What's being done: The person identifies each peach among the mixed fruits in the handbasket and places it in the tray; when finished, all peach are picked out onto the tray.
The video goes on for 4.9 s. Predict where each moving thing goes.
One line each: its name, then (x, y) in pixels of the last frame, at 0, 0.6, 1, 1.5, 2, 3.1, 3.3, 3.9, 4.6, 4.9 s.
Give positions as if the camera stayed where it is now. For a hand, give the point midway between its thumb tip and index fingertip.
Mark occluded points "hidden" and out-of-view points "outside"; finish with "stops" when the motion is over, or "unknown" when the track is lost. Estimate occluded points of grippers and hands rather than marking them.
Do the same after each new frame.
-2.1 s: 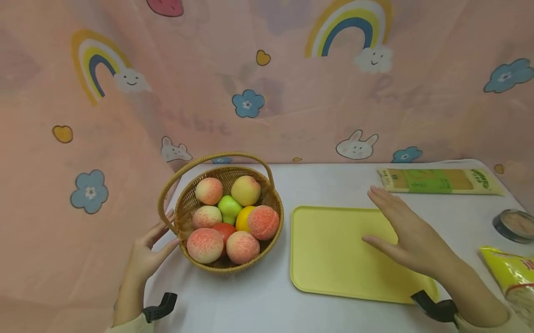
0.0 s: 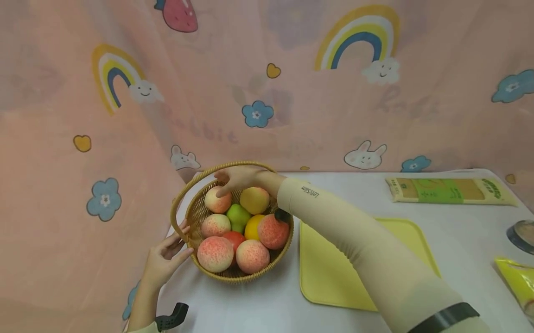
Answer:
pink speckled peach: (217, 200) (218, 198) (215, 198) (215, 199) (214, 198) (220, 201) (231, 203) (303, 206) (324, 221) (321, 223)
right hand: (223, 184) (227, 197) (226, 194) (225, 196) (224, 196) (228, 202) (240, 203) (312, 206) (330, 220) (328, 221)

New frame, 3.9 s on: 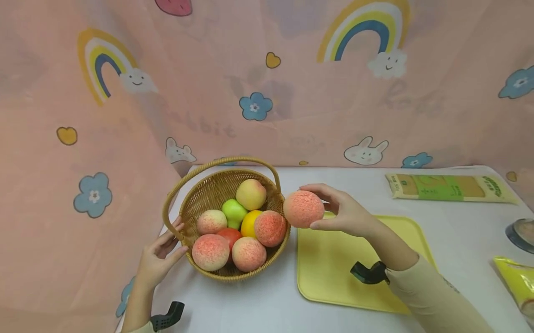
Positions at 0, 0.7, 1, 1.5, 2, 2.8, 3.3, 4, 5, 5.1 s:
pink speckled peach: (303, 209) (323, 222) (320, 223) (319, 223) stops
reddish speckled peach: (270, 228) (270, 228) (270, 228) (270, 228) (270, 228) (270, 228) (270, 229) (268, 220) (333, 214) (341, 216)
right hand: (311, 206) (329, 219) (326, 219) (326, 218) (317, 213) (276, 225) (274, 228) (270, 219) (340, 211) (347, 211)

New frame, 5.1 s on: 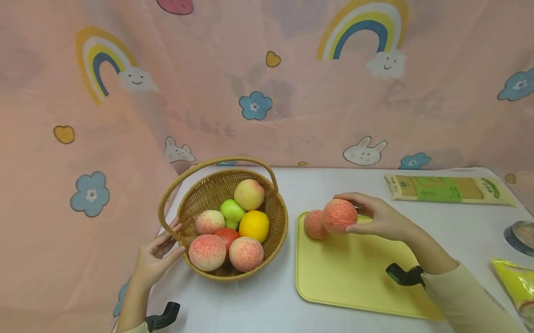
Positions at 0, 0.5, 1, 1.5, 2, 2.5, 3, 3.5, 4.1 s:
reddish speckled peach: (340, 216) (359, 225) (359, 225) (361, 226) stops
right hand: (345, 212) (364, 219) (365, 218) (367, 220) (368, 219) (366, 211) (342, 205) (278, 215) (219, 242)

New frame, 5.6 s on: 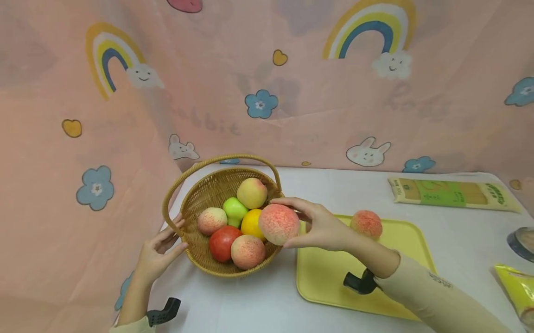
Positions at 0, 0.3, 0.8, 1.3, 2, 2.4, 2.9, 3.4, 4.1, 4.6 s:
large pink speckled peach: (279, 224) (323, 217) (389, 221) (411, 233) stops
right hand: (284, 222) (329, 215) (392, 218) (414, 228) (414, 229) (399, 214) (332, 211) (257, 200) (211, 209) (212, 217)

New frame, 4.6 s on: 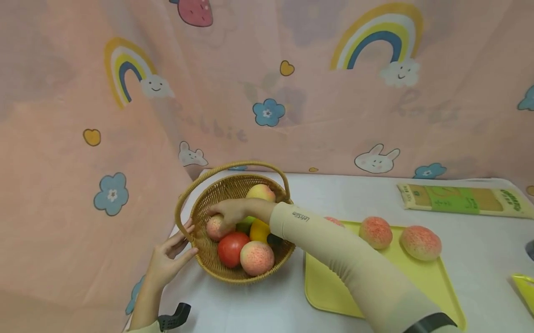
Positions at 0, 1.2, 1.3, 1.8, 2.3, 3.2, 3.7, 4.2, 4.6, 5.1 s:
pink and cream peach: (219, 228) (224, 213) (231, 214) (285, 219) (332, 249) (332, 274) (337, 276) stops
right hand: (220, 222) (230, 212) (236, 212) (290, 217) (337, 246) (339, 269) (343, 275) (346, 249) (304, 216) (271, 201)

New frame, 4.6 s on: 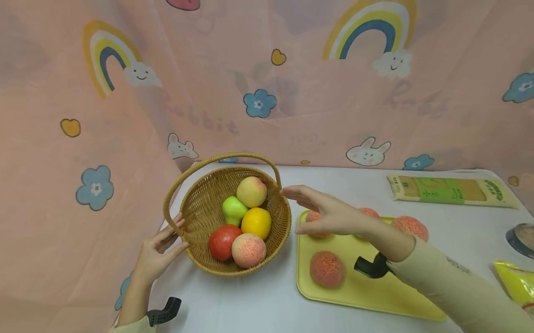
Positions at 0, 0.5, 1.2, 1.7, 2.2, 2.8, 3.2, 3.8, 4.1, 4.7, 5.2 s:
yellow peach with red blush: (251, 191) (251, 191) (250, 192) (247, 192) (242, 195) (239, 199) (238, 201) (261, 204) (300, 210) (364, 251) (375, 263)
right hand: (295, 209) (263, 195) (257, 189) (254, 190) (252, 187) (247, 195) (245, 199) (264, 201) (305, 208) (368, 245) (378, 255)

